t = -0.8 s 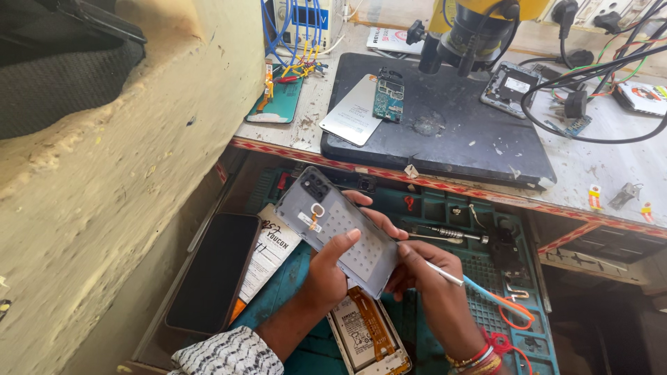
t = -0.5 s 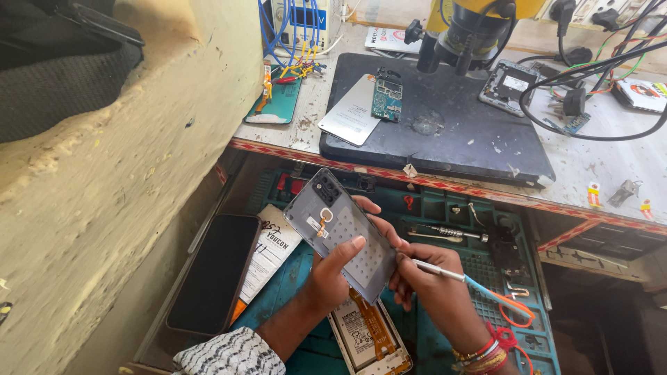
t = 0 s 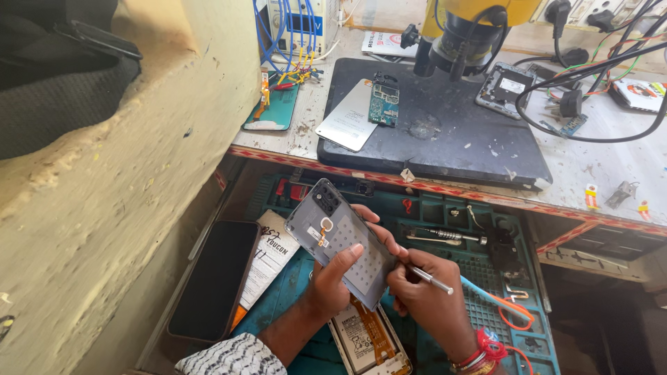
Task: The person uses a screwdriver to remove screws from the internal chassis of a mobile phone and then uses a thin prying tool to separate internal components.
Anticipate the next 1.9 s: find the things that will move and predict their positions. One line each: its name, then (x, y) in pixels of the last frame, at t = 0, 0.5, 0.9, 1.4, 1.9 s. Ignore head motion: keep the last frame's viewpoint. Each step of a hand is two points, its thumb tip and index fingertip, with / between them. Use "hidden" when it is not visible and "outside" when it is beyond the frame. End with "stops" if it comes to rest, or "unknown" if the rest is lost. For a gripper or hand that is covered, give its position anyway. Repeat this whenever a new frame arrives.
left hand: (355, 250)/(372, 218) (346, 240)/(365, 210) (356, 246)/(376, 218) (361, 250)/(377, 218) (354, 244)/(374, 216)
right hand: (391, 272)/(390, 276) (407, 257)/(393, 257) (396, 267)/(389, 273) stops

